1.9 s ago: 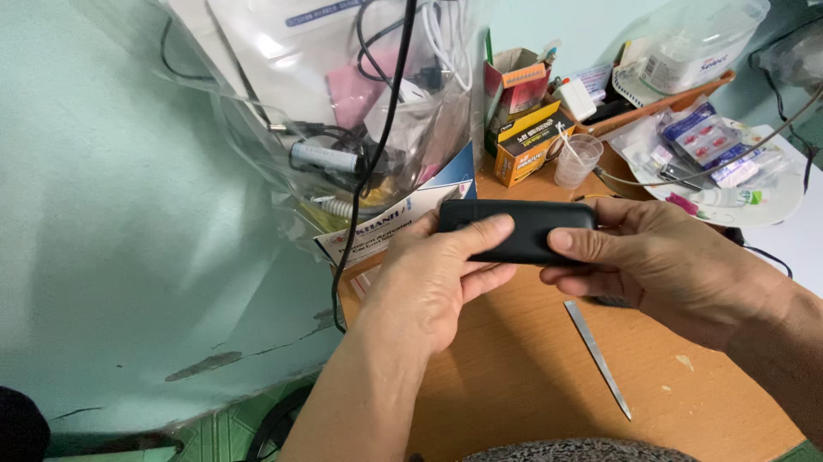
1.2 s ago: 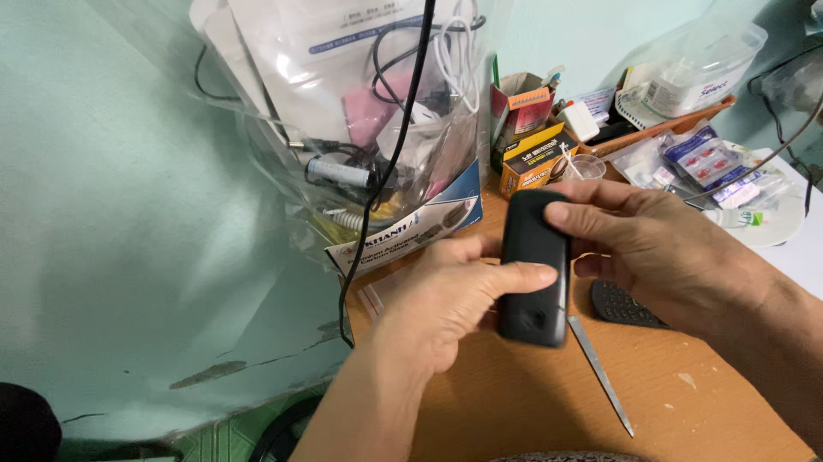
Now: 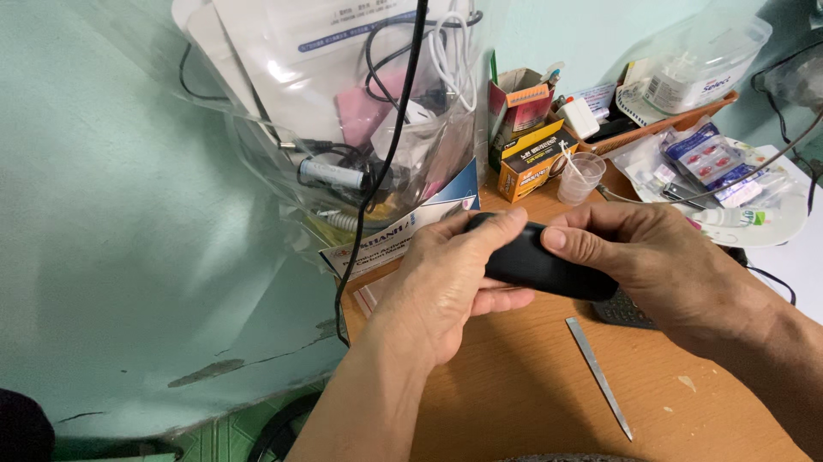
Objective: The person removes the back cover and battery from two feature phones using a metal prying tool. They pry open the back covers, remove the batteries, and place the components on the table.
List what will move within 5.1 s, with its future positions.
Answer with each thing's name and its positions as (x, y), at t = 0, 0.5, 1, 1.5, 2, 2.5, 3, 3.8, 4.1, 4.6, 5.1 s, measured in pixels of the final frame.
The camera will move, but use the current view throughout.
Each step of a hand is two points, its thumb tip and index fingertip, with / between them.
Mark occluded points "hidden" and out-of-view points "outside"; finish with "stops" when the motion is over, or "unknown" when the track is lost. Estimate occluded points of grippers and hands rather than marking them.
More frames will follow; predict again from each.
black Nokia phone with shiny worn keypad: (540, 258) (546, 263) (558, 288) (550, 259) (540, 259) (522, 288) (533, 283) (540, 266) (545, 241) (550, 242) (550, 251)
left hand: (518, 209)/(520, 226) (511, 235)/(517, 250) (567, 268)/(560, 266) (562, 227)/(553, 231) (525, 212)/(536, 217) (510, 227)/(531, 230) (528, 214)/(532, 211) (514, 245)/(511, 241) (529, 276)/(525, 239) (550, 263)/(547, 233) (552, 274)/(542, 243)
right hand: (554, 232)/(551, 253) (576, 226)/(565, 240) (560, 234)/(557, 252) (601, 183)/(564, 208) (563, 235)/(559, 262) (563, 250)/(553, 256) (541, 241)/(527, 256) (556, 239)/(561, 261) (580, 261)/(558, 231) (573, 266)/(554, 226) (582, 254)/(561, 233)

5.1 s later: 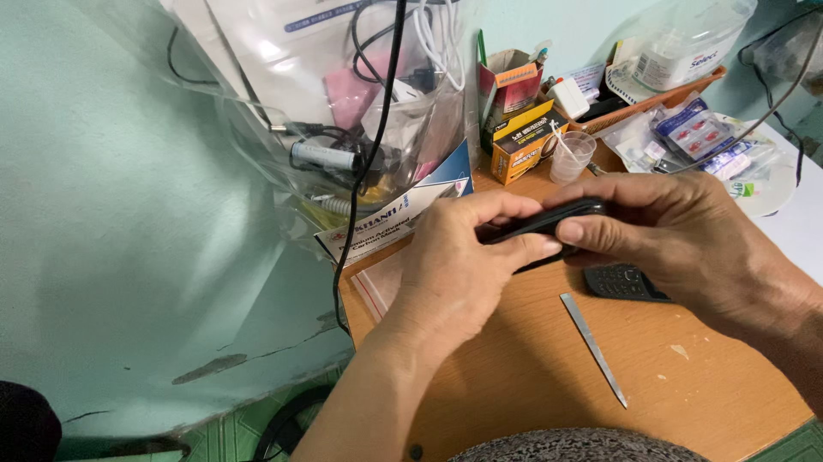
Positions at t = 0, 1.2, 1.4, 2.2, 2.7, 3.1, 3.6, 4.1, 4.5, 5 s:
black Nokia phone with shiny worn keypad: (543, 231) (539, 240) (541, 249) (552, 254) (553, 265) (556, 220) (543, 218) (516, 239) (531, 256) (545, 251)
left hand: (545, 252)/(535, 223) (524, 202)/(514, 189) (522, 207)/(521, 206) (539, 244)/(539, 249) (552, 249)/(555, 254) (556, 231)/(547, 210) (537, 211)/(531, 207) (498, 205)/(491, 197) (453, 208)/(476, 212) (501, 214)/(526, 216)
right hand: (575, 232)/(554, 213) (550, 249)/(549, 251) (552, 227)/(547, 239) (587, 187)/(559, 219) (593, 167)/(545, 205) (579, 225)/(559, 176) (577, 218)/(549, 212) (541, 256)/(549, 266) (566, 269)/(554, 275) (581, 280)/(562, 293)

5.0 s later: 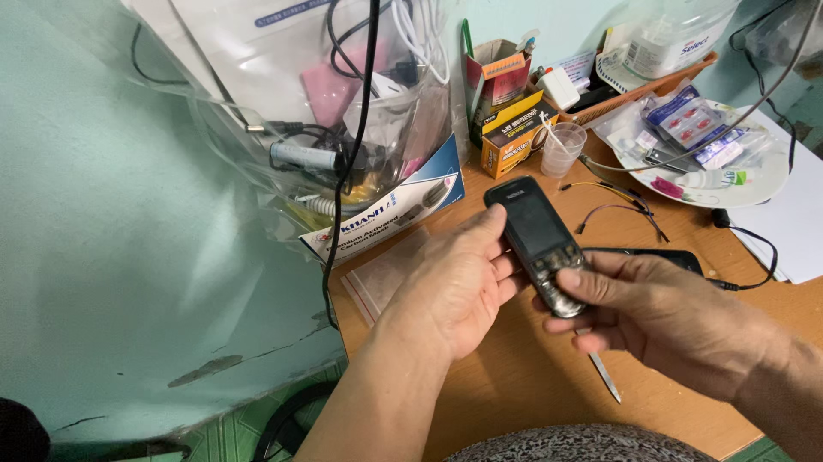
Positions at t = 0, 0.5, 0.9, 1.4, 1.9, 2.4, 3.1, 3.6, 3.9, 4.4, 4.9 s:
black Nokia phone with shiny worn keypad: (539, 246) (538, 281) (524, 315) (558, 344) (626, 358) (647, 352) (618, 342) (606, 343) stops
black feature phone with matte keypad: (643, 261) (643, 261) (643, 261) (643, 261) (643, 261) (643, 261) (643, 261) (669, 278) (665, 276) (646, 279) (590, 191)
flat metal prying tool: (602, 371) (602, 371) (602, 371) (602, 371) (558, 330) (521, 296) (485, 266) (501, 299) stops
thin black charger cable: (773, 250) (773, 250) (773, 250) (773, 250) (773, 250) (773, 250) (773, 250) (793, 272) (800, 271) (802, 248) (778, 252)
left hand: (494, 209)/(520, 211) (535, 285)/(526, 248) (529, 293)/(532, 276) (565, 331)/(573, 309) (618, 285)/(628, 311) (550, 349)/(532, 355) (564, 316)/(550, 312) (647, 310)/(647, 277) (636, 310)/(642, 264) (630, 300)/(648, 280) (601, 218)/(579, 158)
right hand: (576, 275)/(557, 288) (547, 317)/(536, 326) (557, 368)/(544, 355) (669, 306)/(669, 300) (674, 339)/(669, 341) (712, 351)/(703, 357) (669, 341)/(669, 329) (701, 303)/(706, 278) (680, 308)/(679, 283) (667, 295)/(663, 280) (666, 307)/(663, 295)

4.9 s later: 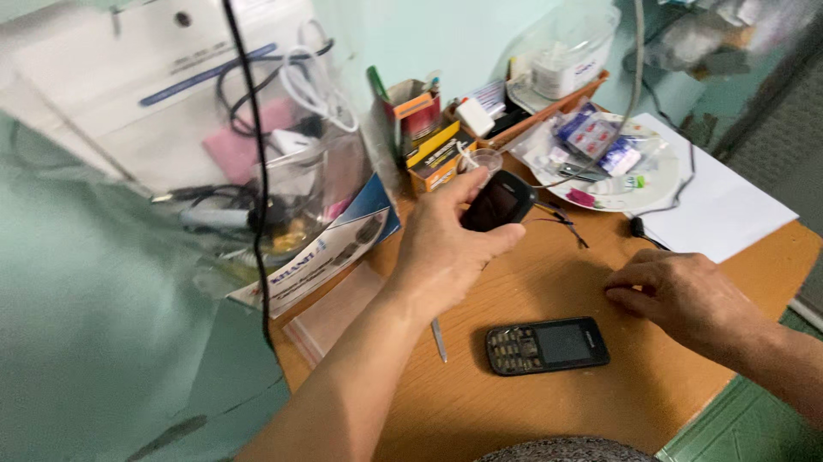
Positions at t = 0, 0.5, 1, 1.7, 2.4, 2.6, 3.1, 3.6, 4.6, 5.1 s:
black Nokia phone with shiny worn keypad: (547, 346) (547, 346) (547, 346) (547, 346) (547, 346) (560, 339) (558, 323) (524, 254) (524, 234) (520, 240)
black feature phone with matte keypad: (490, 209) (423, 245) (415, 245) (429, 278) (397, 305) stops
left hand: (520, 227)/(495, 171) (377, 206)/(425, 194) (374, 199)/(439, 194) (460, 288)/(437, 244) (557, 351)/(528, 280) (565, 379)/(546, 315) (562, 360)/(540, 309) (516, 233)/(542, 240) (517, 254)/(542, 190) (516, 253)/(541, 195)

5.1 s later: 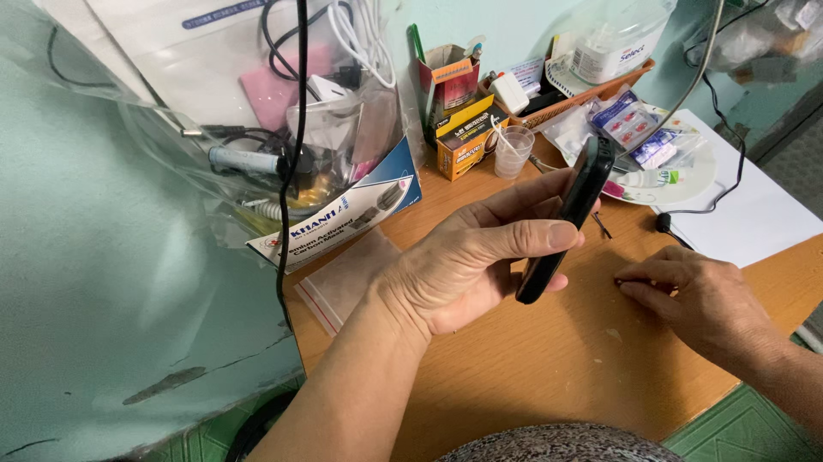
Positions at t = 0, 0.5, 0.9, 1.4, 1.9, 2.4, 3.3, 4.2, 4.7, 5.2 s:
black Nokia phone with shiny worn keypad: (566, 219) (564, 224) (565, 225) (552, 222) (480, 244) (475, 237) (522, 250) (535, 220) (514, 195) (506, 260)
thin black charger cable: (683, 243) (682, 244) (683, 245) (681, 243) (682, 241) (683, 242) (679, 228) (625, 255) (629, 268) (656, 206)
left hand: (560, 233)/(584, 181) (556, 242)/(581, 184) (554, 247)/(578, 186) (543, 240)/(572, 183) (443, 225)/(502, 203) (425, 206)/(493, 203) (543, 290)/(532, 222) (553, 250)/(545, 177) (553, 219)/(508, 147) (541, 296)/(487, 216)
right hand: (625, 292)/(624, 281) (624, 292)/(623, 281) (624, 292)/(625, 282) (624, 293)/(623, 282) (628, 291)/(626, 280) (628, 291)/(625, 281) (611, 283)/(608, 259) (645, 225)/(634, 222) (642, 237)/(635, 225) (604, 282)/(595, 266)

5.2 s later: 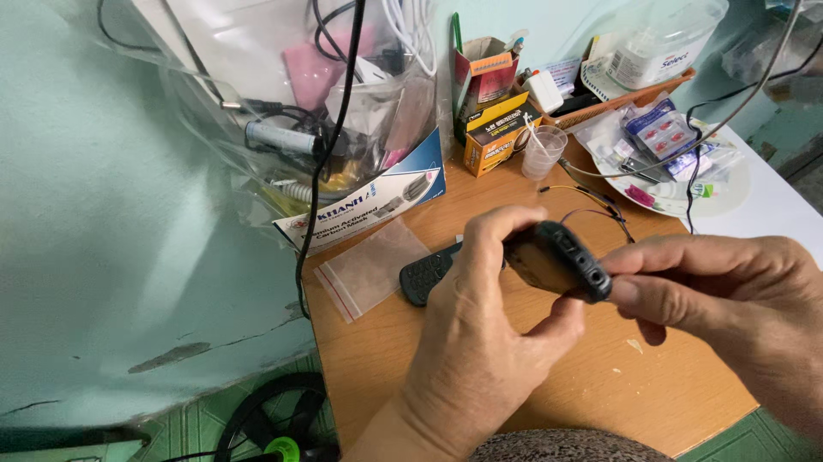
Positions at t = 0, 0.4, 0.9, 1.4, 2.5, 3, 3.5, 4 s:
black Nokia phone with shiny worn keypad: (550, 259) (524, 286) (524, 291) (517, 284) (565, 291) (558, 285) (561, 286) (571, 291)
thin black charger cable: (691, 218) (659, 228) (668, 228) (668, 230) (726, 248) (681, 253) (674, 252) (687, 246)
left hand: (577, 299)/(532, 213) (534, 324)/(508, 225) (532, 324)/(511, 227) (520, 321)/(516, 219) (536, 328)/(570, 252) (570, 299)/(580, 284) (579, 305)/(586, 286) (588, 320)/(593, 285)
right hand: (629, 291)/(619, 273) (596, 304)/(582, 289) (594, 308)/(581, 292) (607, 306)/(593, 289) (611, 309)/(608, 299) (620, 299)/(611, 293) (622, 305)/(618, 290) (635, 309)/(626, 279)

